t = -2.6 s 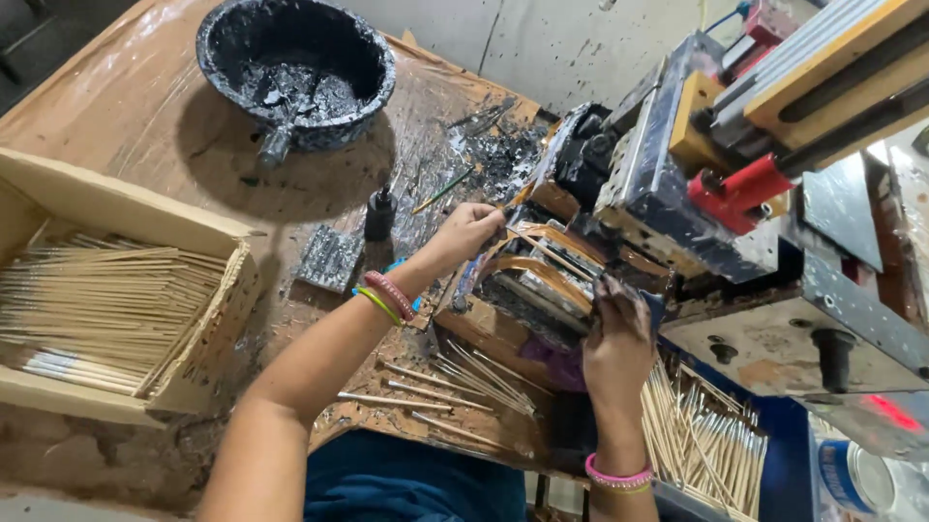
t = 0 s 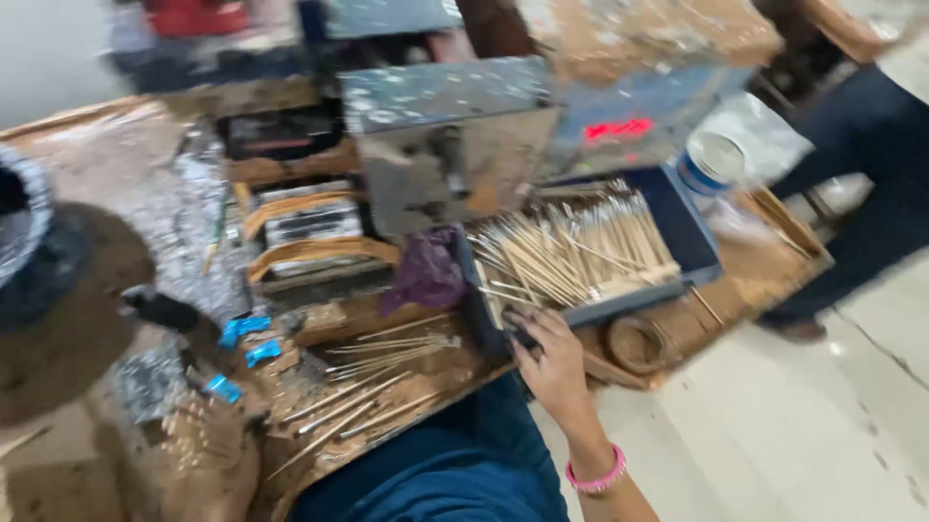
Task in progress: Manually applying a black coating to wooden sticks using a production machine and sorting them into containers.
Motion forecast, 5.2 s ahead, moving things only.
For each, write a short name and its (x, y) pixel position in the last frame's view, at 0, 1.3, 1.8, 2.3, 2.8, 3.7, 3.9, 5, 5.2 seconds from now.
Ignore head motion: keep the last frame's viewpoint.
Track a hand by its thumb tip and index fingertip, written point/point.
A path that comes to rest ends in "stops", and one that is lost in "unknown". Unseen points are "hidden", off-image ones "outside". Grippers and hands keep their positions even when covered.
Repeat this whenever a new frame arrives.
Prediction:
bundle of wooden brush sticks: hidden (145, 201) (124, 325) (243, 323) (142, 192) (122, 362) (306, 352) (154, 199) (145, 238)
wooden brush stick: hidden (230, 233) (423, 238) hidden hidden hidden hidden hidden hidden
wooden brush stick: hidden hidden hidden (364, 334) (276, 219) (507, 295) hidden hidden hidden
wooden brush stick: hidden hidden hidden hidden hidden (202, 337) (378, 342) (274, 232) (288, 239)
right hand: (514, 343)/(514, 320) (362, 230)/(346, 217) (487, 285)/(482, 269) (416, 321)/(403, 307) (379, 238)/(352, 216) (536, 306)/(538, 287) (474, 330)/(473, 299) (360, 232)/(340, 217) (379, 249)/(360, 236)

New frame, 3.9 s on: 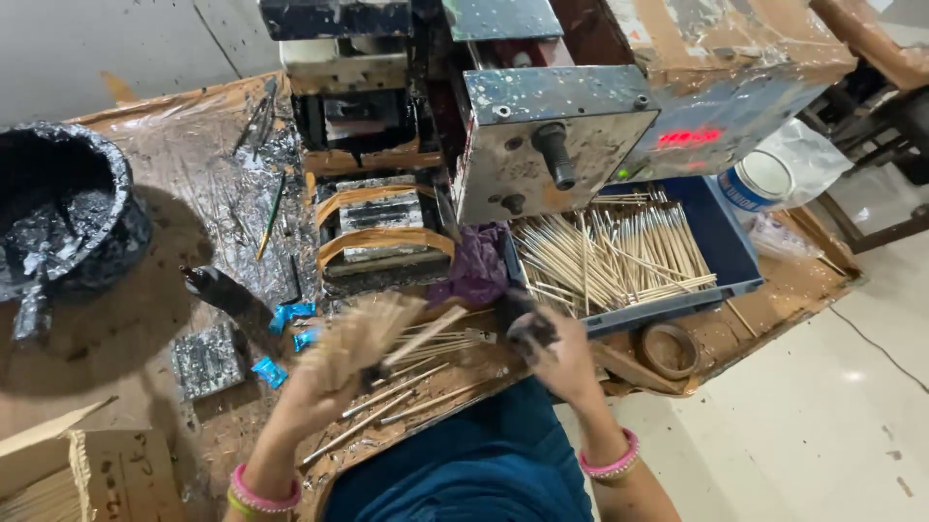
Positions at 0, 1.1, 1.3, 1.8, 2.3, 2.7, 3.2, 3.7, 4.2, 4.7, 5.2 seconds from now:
bundle of wooden brush sticks: (356, 341) (228, 187) (220, 223) (363, 328) (211, 193) (231, 183) (262, 343) (394, 339) (212, 180) (223, 193) (246, 374)
wooden brush stick: (424, 335) (346, 223) (356, 230) hidden hidden hidden hidden hidden hidden hidden hidden
wooden brush stick: hidden hidden hidden (427, 326) (333, 230) (320, 223) (431, 267) hidden hidden hidden hidden
wooden brush stick: hidden hidden hidden hidden hidden hidden hidden (428, 342) (345, 224) (351, 226) (398, 305)
left hand: (348, 374)/(351, 362) (284, 224)/(289, 224) (277, 259)/(284, 251) (352, 370)/(353, 359) (264, 238)/(272, 239) (286, 225)/(289, 218) (282, 369)/(276, 356) (365, 377)/(376, 362) (277, 223)/(285, 215) (283, 236)/(291, 236) (270, 391)/(271, 378)
right hand: (522, 328)/(522, 298) (426, 227)/(408, 212) (441, 244)/(423, 231) (533, 320)/(534, 301) (424, 242)/(388, 222) (438, 233)/(415, 211) (508, 293)/(500, 272) (474, 323)/(465, 308) (423, 237)/(405, 220) (426, 234)/(408, 217) (489, 318)/(470, 295)

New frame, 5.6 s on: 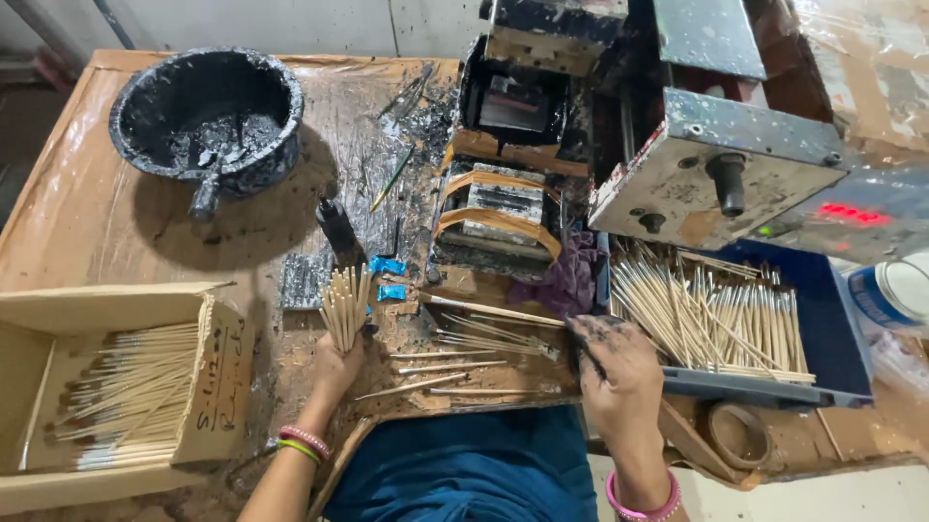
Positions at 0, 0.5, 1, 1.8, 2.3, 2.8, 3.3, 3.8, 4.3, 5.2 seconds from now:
bundle of wooden brush sticks: (344, 307) (342, 304) (338, 308) (471, 319) (391, 119) (359, 157) (480, 303) (392, 121) (394, 130) (449, 249)
wooden brush stick: hidden hidden hidden (516, 325) (486, 185) (490, 202) hidden hidden hidden hidden
wooden brush stick: hidden hidden hidden hidden hidden hidden (524, 329) (481, 189) (475, 187) hidden
left hand: (358, 333)/(359, 328) (358, 333)/(362, 327) (357, 328)/(360, 323) (437, 338)/(447, 315) (424, 173)/(425, 165) (397, 205)/(404, 206) (446, 326)/(463, 316) (420, 181)/(425, 183) (423, 180)/(429, 185) (444, 293)/(449, 287)
right hand: (585, 351)/(575, 320) (574, 365)/(563, 335) (578, 354)/(568, 326) (564, 329)/(557, 308) (555, 231)/(543, 200) (567, 246)/(562, 225) (600, 341)/(608, 316) (553, 223)/(533, 192) (558, 222)/(549, 204) (585, 318)/(577, 299)

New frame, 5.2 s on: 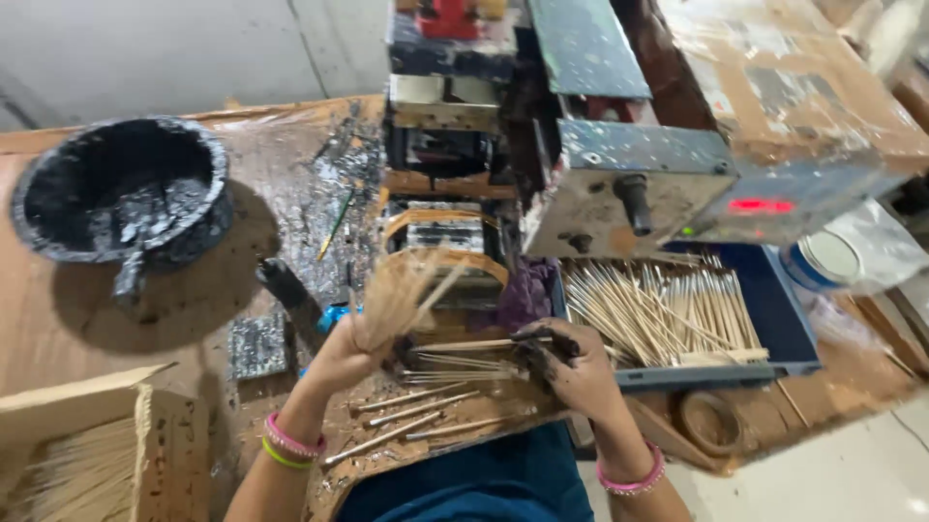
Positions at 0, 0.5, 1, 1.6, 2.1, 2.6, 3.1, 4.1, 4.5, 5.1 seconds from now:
bundle of wooden brush sticks: (395, 297) (310, 187) (313, 199) (428, 344) (322, 180) (324, 192) (278, 283) (328, 187) (329, 206) (313, 376)
wooden brush stick: (464, 345) (416, 233) (421, 235) hidden hidden hidden hidden hidden hidden hidden
wooden brush stick: hidden hidden hidden (494, 366) (418, 235) (403, 236) (594, 335) hidden hidden hidden
wooden brush stick: hidden hidden hidden hidden hidden hidden (351, 263) (424, 234) (427, 238) (593, 334)
left hand: (396, 342)/(401, 335) (357, 229)/(361, 233) (351, 247)/(357, 252) (413, 373)/(427, 357) (356, 236)/(363, 238) (362, 236)/(366, 223) (323, 321)/(330, 321) (364, 228)/(371, 235) (357, 260)/(364, 261) (350, 380)/(346, 366)
right hand: (534, 347)/(524, 329) (492, 259)/(474, 232) (496, 250)/(486, 242) (562, 365)/(561, 362) (496, 261)/(469, 233) (503, 261)/(495, 244) (621, 339)/(626, 321) (494, 260)/(483, 237) (490, 255)/(487, 244) (611, 362)/(619, 342)

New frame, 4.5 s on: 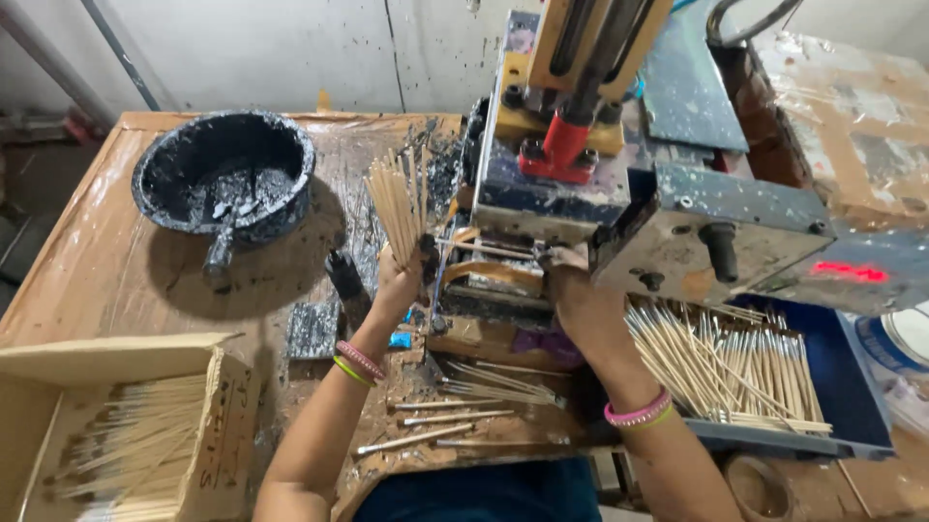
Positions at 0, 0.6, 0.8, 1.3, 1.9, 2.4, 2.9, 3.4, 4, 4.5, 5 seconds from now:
bundle of wooden brush sticks: (398, 207) (355, 364) (489, 396) (388, 193) (390, 193) (478, 351) (381, 201) (391, 203) (336, 294) (427, 307) (391, 197)
wooden brush stick: (489, 249) (638, 370) hidden hidden hidden hidden hidden hidden hidden hidden hidden
wooden brush stick: hidden (424, 325) (525, 387) (478, 250) (495, 247) hidden hidden hidden hidden hidden hidden
wooden brush stick: hidden hidden hidden hidden hidden (523, 363) (469, 261) (461, 249) (601, 318) hidden hidden
wooden brush stick: hidden hidden hidden hidden hidden hidden hidden hidden hidden (504, 362) (476, 259)
left hand: (415, 261)/(421, 263) (388, 374)/(386, 360) (462, 415)/(475, 380) (419, 235)/(422, 237) (410, 236)/(424, 234) (456, 382)/(473, 366) (414, 244)/(421, 253) (426, 240)/(432, 239) (370, 329)/(379, 322) (430, 343)/(445, 329) (420, 240)/(428, 240)
right hand: (547, 275)/(547, 263) (653, 401)/(665, 382) (572, 382)/(566, 373) (547, 286)/(521, 256) (553, 256)/(552, 249) (624, 411)/(627, 401) (545, 293)/(521, 263) (561, 299)/(544, 266) (642, 385)/(643, 360) (580, 380)/(572, 365) (541, 289)/(529, 266)

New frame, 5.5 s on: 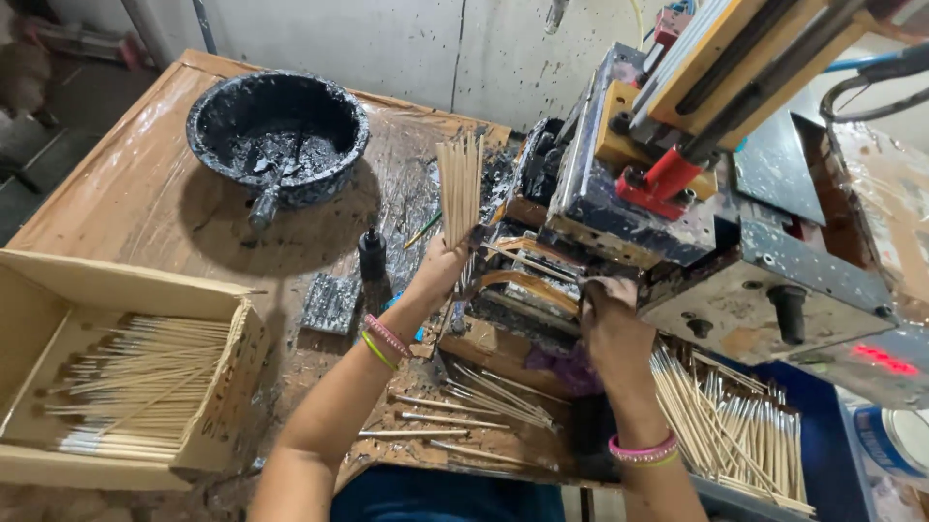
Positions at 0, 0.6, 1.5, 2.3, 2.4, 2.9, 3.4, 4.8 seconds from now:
bundle of wooden brush sticks: (460, 188) (479, 338) (471, 177) (357, 322) (418, 347) (457, 178) (456, 182) (360, 422)
wooden brush stick: hidden (532, 360) (509, 245) (649, 412) hidden hidden hidden hidden
wooden brush stick: hidden hidden hidden (396, 316) (472, 349) (526, 255) (538, 255) (529, 456)
left hand: (466, 243)/(475, 243) (467, 370)/(471, 373) (485, 224)/(483, 236) (371, 351)/(383, 352) (423, 368)/(432, 361) (474, 222)/(472, 237) (485, 228)/(497, 220) (442, 429)/(452, 408)
right hand: (588, 300)/(582, 282) (658, 446)/(670, 428) (595, 303)/(590, 279) (679, 442)/(694, 432) (626, 434)/(629, 425) (593, 299)/(576, 266) (598, 299)/(591, 278) (615, 475)/(612, 463)

